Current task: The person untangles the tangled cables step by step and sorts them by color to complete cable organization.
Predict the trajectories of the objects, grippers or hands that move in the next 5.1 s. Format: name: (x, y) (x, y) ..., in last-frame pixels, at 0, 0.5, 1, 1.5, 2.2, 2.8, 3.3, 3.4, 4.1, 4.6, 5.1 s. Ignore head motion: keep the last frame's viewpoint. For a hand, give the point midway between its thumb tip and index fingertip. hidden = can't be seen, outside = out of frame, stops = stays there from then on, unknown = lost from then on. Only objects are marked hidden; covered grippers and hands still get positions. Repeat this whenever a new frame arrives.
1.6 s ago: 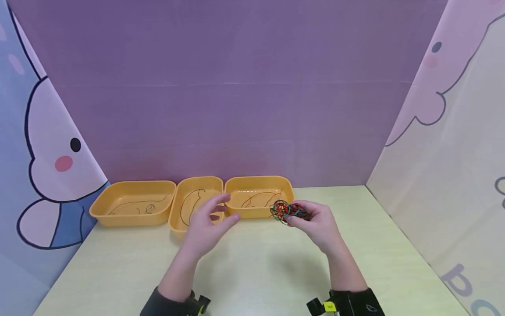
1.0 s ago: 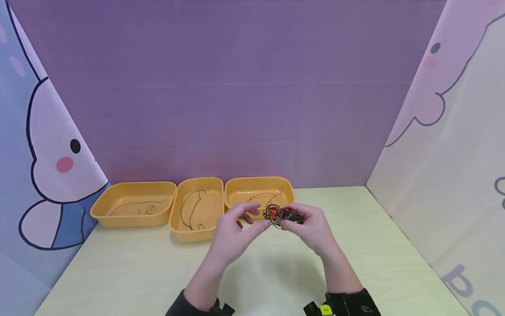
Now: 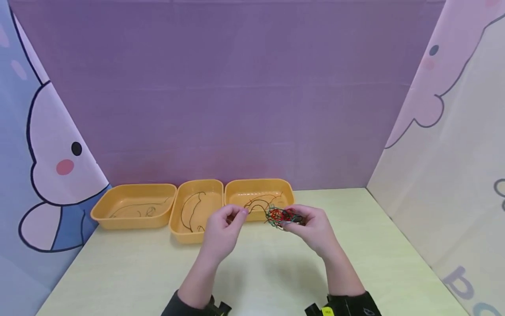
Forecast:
tangled bundle of colored cables: (282, 217) (287, 214) (291, 212) (296, 209) (301, 206) stops
thin black cable: (259, 205) (242, 207) (234, 205) (227, 203) (209, 197) (206, 197) (202, 196) (200, 195) (196, 194) (199, 195) (199, 198)
left hand: (245, 210) (221, 206) (212, 203) (205, 203) (190, 200) (189, 199) (188, 198) (189, 197) (188, 193) (196, 190) (199, 193)
right hand: (279, 216) (283, 213) (286, 211) (292, 207) stops

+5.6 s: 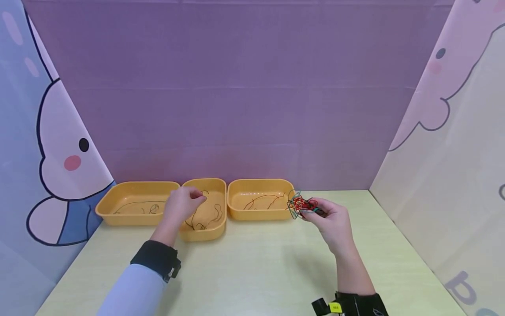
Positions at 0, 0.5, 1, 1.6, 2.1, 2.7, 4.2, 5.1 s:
tangled bundle of colored cables: (302, 206) (302, 206) (299, 207) (297, 207) (293, 210) (287, 211) (277, 219) (288, 209)
left hand: (205, 195) (203, 188) (209, 184) (216, 197) (232, 201) (256, 209) (259, 215) (246, 218)
right hand: (298, 205) (298, 205) (296, 206) (295, 206) (290, 208) (284, 210) (276, 216) (287, 209)

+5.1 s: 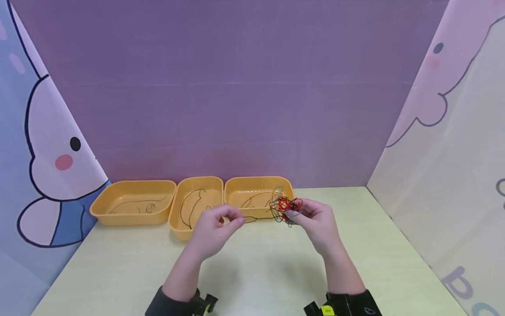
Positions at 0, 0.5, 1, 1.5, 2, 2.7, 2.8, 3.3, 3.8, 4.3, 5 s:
tangled bundle of colored cables: (285, 207) (296, 201) (314, 197) (311, 198) (309, 198) (306, 199) (304, 199) (301, 200) (302, 201) (302, 201) (297, 206)
thin black cable: (257, 219) (263, 222) (245, 220) (219, 207) (212, 196) (204, 191) (202, 193) (209, 207) (211, 211) (213, 205) (213, 205)
left hand: (243, 217) (239, 224) (213, 214) (197, 208) (193, 201) (191, 195) (192, 196) (198, 206) (200, 203) (195, 186) (198, 189)
right hand: (284, 207) (294, 200) (310, 195) (308, 197) (306, 198) (303, 198) (302, 199) (300, 200) (300, 200) (300, 200) (295, 204)

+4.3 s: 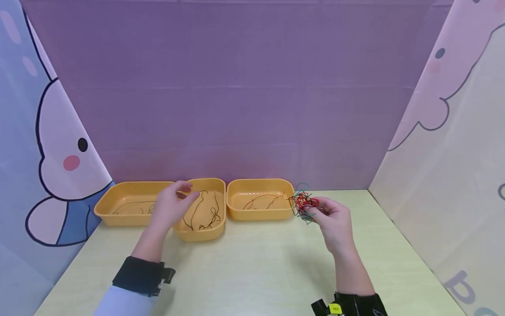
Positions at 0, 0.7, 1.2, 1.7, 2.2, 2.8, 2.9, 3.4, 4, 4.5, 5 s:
tangled bundle of colored cables: (304, 204) (298, 208) (290, 213) (279, 220) (277, 223) (275, 225) (275, 225) (278, 224) (283, 220) (290, 218) (290, 218)
thin green cable: hidden hidden hidden hidden hidden hidden hidden (260, 211) (250, 197) (252, 212) (243, 210)
left hand: (198, 187) (201, 191) (218, 195) (240, 201) (259, 206) (258, 214) (257, 214) (249, 213) (238, 210) (228, 206) (218, 203)
right hand: (302, 202) (297, 207) (288, 210) (279, 217) (277, 219) (275, 222) (275, 221) (278, 220) (283, 216) (287, 212) (289, 211)

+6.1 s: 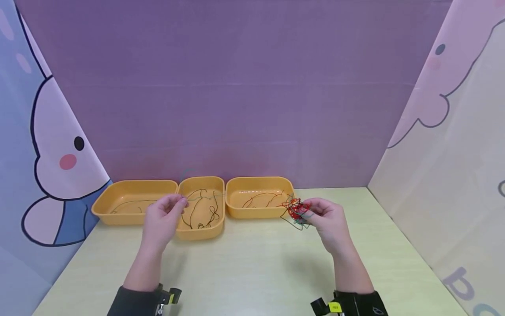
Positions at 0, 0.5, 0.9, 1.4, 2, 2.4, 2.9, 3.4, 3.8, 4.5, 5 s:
tangled bundle of colored cables: (297, 212) (297, 212) (297, 212) (294, 213) (294, 213) (294, 212) (294, 213) (295, 213) (296, 212) (295, 212) (288, 215)
thin green cable: (205, 197) (177, 192) (156, 190) (144, 196) (144, 203) stops
left hand: (187, 196) (168, 188) (151, 184) (137, 192) (139, 203) (140, 204) (145, 185) (180, 169) (203, 179) (227, 194) (254, 204)
right hand: (297, 206) (296, 206) (295, 206) (293, 207) (293, 207) (293, 207) (293, 207) (295, 207) (295, 207) (294, 207) (287, 210)

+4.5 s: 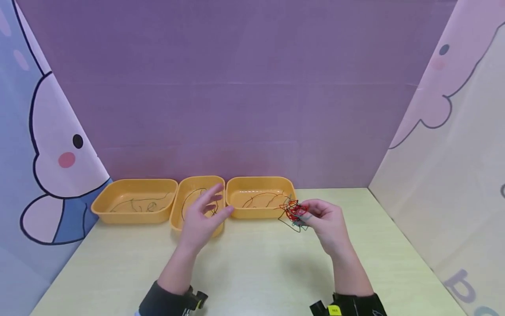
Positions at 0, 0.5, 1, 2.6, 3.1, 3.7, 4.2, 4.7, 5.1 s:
tangled bundle of colored cables: (295, 212) (288, 215) (285, 217) (295, 211) (301, 208) (305, 206) (311, 205) stops
thin red cable: hidden hidden hidden (269, 213) (261, 209) (259, 207) (242, 200) (224, 193) (227, 195)
left hand: (228, 194) (255, 205) (265, 208) (251, 211) (238, 207) (232, 204) unknown
right hand: (294, 207) (287, 210) (284, 212) (294, 207) (300, 203) (303, 201) (310, 199) stops

